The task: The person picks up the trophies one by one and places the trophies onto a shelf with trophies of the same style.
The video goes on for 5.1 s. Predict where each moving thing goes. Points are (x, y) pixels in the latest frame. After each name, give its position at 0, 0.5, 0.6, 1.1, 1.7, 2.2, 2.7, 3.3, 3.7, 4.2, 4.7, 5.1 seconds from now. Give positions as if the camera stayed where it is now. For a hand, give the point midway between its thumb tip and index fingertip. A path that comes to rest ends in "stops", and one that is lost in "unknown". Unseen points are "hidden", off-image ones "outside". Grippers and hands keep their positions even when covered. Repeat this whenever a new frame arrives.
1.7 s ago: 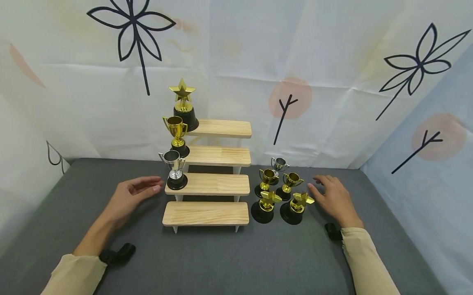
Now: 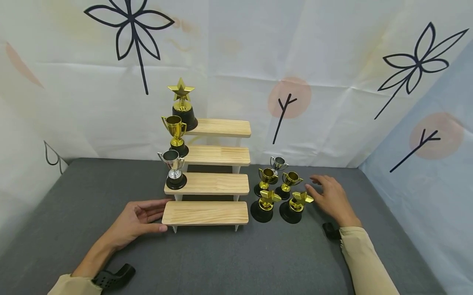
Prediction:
gold star trophy with black base: (296, 206) (296, 206) (296, 206) (296, 206) (296, 206) (295, 206) (295, 206) (299, 204) (307, 199) (318, 193) (317, 186) (309, 175)
right hand: (309, 183) (314, 176) (315, 175) (312, 181) (306, 194) (299, 198) (298, 199) (303, 196) (312, 193) (326, 188) (327, 180) (318, 168)

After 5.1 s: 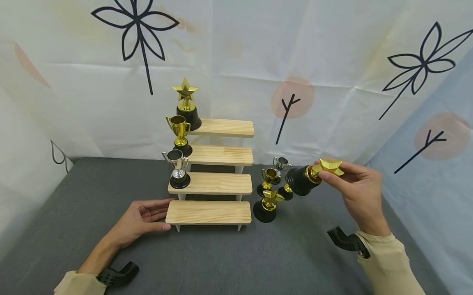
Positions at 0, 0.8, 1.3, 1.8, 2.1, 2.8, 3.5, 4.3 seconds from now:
gold star trophy with black base: (312, 175) (299, 148) (292, 132) (279, 119) (268, 115) (250, 115) (239, 114) (229, 113)
right hand: (322, 168) (307, 139) (296, 120) (282, 105) (270, 100) (250, 100) (237, 99) (225, 96)

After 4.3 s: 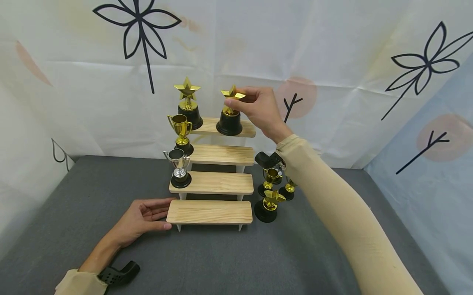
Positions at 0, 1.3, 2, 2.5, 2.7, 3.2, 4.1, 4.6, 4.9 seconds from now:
gold star trophy with black base: (231, 112) (218, 109) stops
right hand: (227, 95) (213, 92) (212, 92) (211, 93) (211, 93) (215, 94) (240, 107) (255, 111) (262, 119)

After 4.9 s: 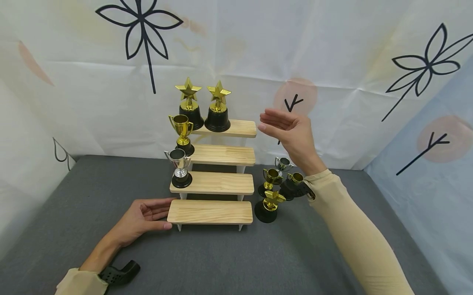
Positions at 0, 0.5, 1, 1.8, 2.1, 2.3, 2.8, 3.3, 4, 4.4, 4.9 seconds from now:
right hand: (263, 119) (273, 141) (277, 162) (278, 184) (277, 188) (276, 191) (273, 195) (272, 197) stops

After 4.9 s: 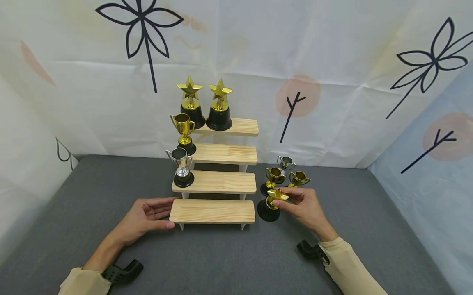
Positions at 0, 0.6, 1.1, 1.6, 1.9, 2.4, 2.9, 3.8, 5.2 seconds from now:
gold star trophy with black base: (273, 203) (276, 200) (281, 196) (284, 193) (286, 192) (290, 190) (292, 188) (291, 170) (277, 136)
right hand: (274, 198) (279, 194) (286, 190) (291, 188) (294, 187) (300, 185) (301, 183) (300, 162) (282, 123)

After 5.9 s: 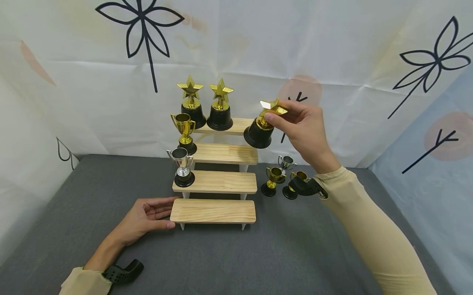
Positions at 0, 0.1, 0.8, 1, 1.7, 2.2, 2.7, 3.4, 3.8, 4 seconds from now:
gold star trophy with black base: (263, 125) (262, 124) (254, 116) (252, 115) (248, 113) stops
right hand: (267, 111) (266, 110) (254, 101) (252, 100) (247, 97) (247, 96) (248, 94) (261, 94) (271, 102) (276, 110)

